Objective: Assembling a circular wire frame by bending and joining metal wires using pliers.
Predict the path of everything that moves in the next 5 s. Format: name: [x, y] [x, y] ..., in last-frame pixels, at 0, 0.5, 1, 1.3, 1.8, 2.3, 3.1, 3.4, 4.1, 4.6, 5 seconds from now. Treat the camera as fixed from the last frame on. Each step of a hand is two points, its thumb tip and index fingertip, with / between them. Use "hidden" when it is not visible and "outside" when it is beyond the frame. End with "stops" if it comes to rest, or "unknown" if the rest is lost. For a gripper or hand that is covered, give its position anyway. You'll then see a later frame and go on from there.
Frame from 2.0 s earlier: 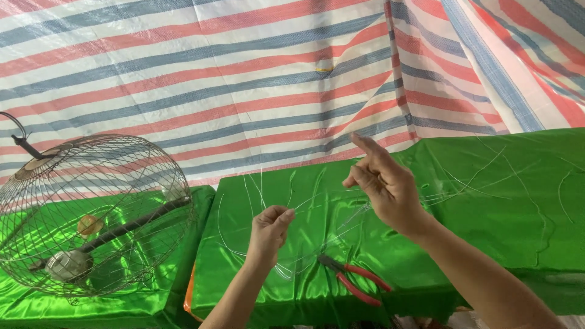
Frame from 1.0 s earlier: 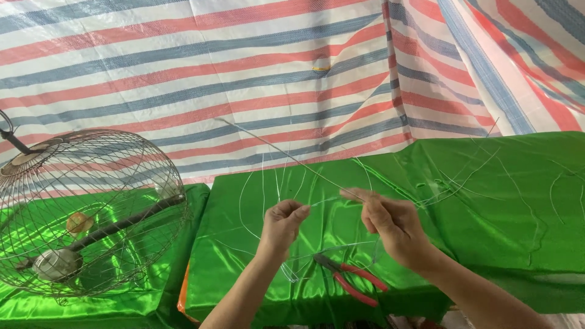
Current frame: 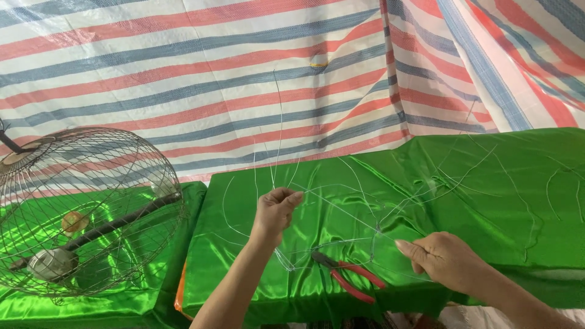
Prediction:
circular silver wire frame with loose wire ends: [327, 223] [326, 219] [318, 218] stops
left hand: [299, 194]/[299, 199] [293, 184]/[292, 188] [311, 196]/[311, 200] [307, 194]/[316, 192] [316, 186]/[322, 191] [311, 186]/[315, 196] [324, 197]/[322, 186] [322, 195]/[317, 188] [293, 172]/[294, 173] [298, 177]/[288, 174] [294, 173]/[284, 173]
right hand: [400, 247]/[421, 279] [402, 248]/[423, 281] [355, 217]/[356, 229] [335, 209]/[331, 216] [339, 214]/[327, 216] [343, 246]/[321, 188] [320, 213]/[315, 202] [318, 203]/[330, 207] [314, 191]/[328, 202] [313, 188]/[328, 203] [317, 190]/[320, 198]

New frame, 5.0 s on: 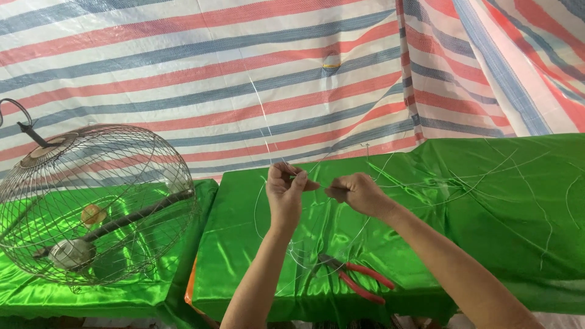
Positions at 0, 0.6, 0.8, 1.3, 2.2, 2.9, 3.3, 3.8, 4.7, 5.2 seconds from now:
circular silver wire frame with loose wire ends: [324, 218] [321, 219] [324, 221] [326, 225] [332, 225] [330, 229] [330, 231] [327, 236] [336, 239] [342, 236]
left hand: [303, 173]/[294, 172] [312, 180]/[315, 183] [317, 182]/[321, 185] [329, 196]/[333, 202] [337, 223]/[348, 196] [344, 195]/[347, 212] [347, 194]/[337, 225] [341, 197]/[338, 226] [341, 203]/[340, 211] [344, 208]/[344, 212]
right hand: [326, 190]/[328, 198] [338, 184]/[328, 177] [336, 169]/[327, 167] [281, 173]/[280, 172] [307, 138]/[305, 139] [301, 140]/[293, 141] [299, 153]/[286, 149] [339, 206]/[323, 197] [392, 213]/[380, 213] [442, 204]/[432, 197]

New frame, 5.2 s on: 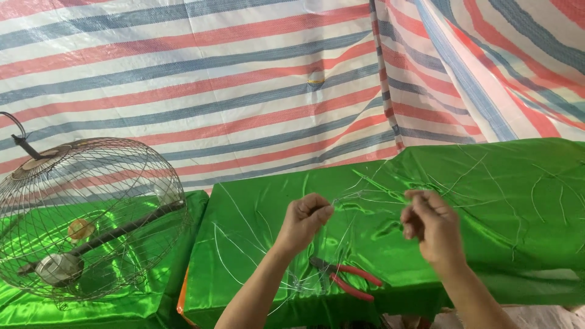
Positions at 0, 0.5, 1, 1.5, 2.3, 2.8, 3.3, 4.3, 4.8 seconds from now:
left hand: [332, 208]/[332, 212] [332, 209]/[331, 217] [332, 214]/[332, 218] [326, 211]/[327, 216] [341, 216]/[342, 223] [343, 221]/[344, 227] [342, 213]/[344, 221] [345, 206]/[347, 217] [346, 212]/[343, 223]
right hand: [420, 202]/[411, 196] [373, 253]/[364, 250] [371, 212]/[360, 213] [371, 198]/[370, 189] [381, 192]/[367, 196] [373, 186]/[369, 195] [364, 207]/[353, 187] [354, 192]/[345, 206] [359, 210]/[350, 213]

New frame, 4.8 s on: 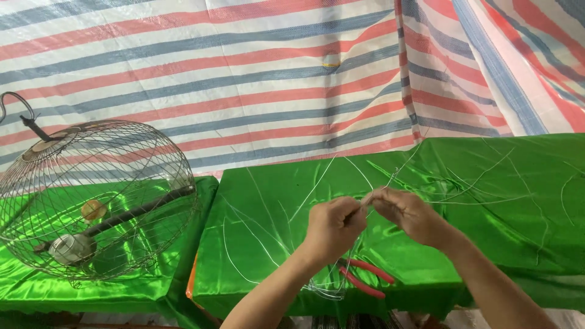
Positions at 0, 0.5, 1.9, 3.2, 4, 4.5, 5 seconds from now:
left hand: [360, 208]/[356, 219] [370, 217]/[357, 234] [377, 230]/[377, 249] [373, 238]/[372, 256] [353, 233]/[353, 241] [353, 234]/[357, 241] [357, 237]/[357, 248]
right hand: [374, 207]/[364, 209] [361, 179]/[361, 181] [360, 140]/[353, 140] [355, 133]/[354, 136] [356, 185]/[360, 187] [345, 195]/[353, 195] [325, 205]/[331, 202]

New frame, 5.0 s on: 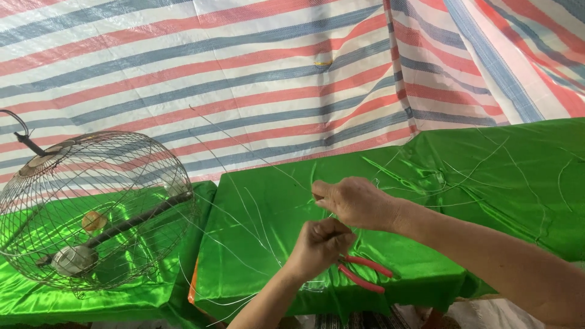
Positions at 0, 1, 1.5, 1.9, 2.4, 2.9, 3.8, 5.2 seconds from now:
circular silver wire frame with loose wire ends: [335, 233] [336, 232] [334, 232] [326, 228] [325, 227] [321, 230] [322, 235] [315, 237]
left hand: [351, 235]/[352, 246] [353, 236]/[364, 223] [358, 236]/[356, 237] [343, 229]/[347, 227] [332, 212]/[337, 213] [325, 202]/[328, 201] [287, 183]/[291, 188] [258, 191]/[263, 191]
right hand: [319, 205]/[324, 202] [323, 201]/[341, 207] [330, 192]/[329, 199] [343, 200]/[339, 190] [341, 228]/[336, 213] [327, 217]/[327, 205] [319, 223]/[332, 212] [316, 208]/[321, 207]

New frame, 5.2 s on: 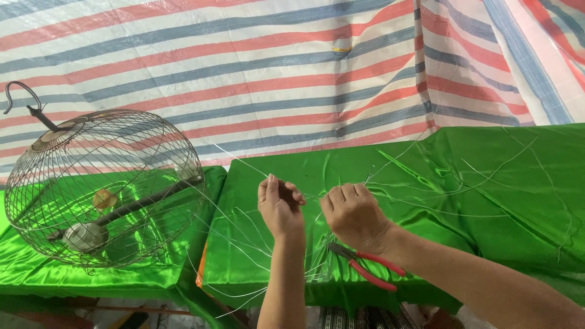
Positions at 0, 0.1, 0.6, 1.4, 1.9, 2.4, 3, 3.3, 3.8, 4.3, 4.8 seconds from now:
circular silver wire frame with loose wire ends: [327, 230] [325, 229] [326, 226] [325, 215] [332, 200] [373, 191] [340, 175] [313, 199] [316, 201] [317, 198] [321, 199]
left hand: [270, 180]/[276, 181] [267, 178]/[272, 180] [229, 139]/[245, 139] [295, 299]/[304, 312] [306, 251]/[296, 222] [331, 227]/[348, 218] [304, 174]/[290, 162] [282, 200]/[263, 183] [288, 204]/[269, 189] [287, 208]/[275, 189] [291, 207]/[275, 189]
right hand: [330, 201]/[335, 200] [337, 200]/[338, 200] [341, 203]/[340, 203] [344, 182]/[339, 181] [361, 158]/[363, 158] [400, 119]/[405, 128] [405, 175]/[395, 167] [354, 218]/[355, 213] [357, 243]/[357, 226] [373, 225]/[370, 216] [393, 212]/[399, 202]

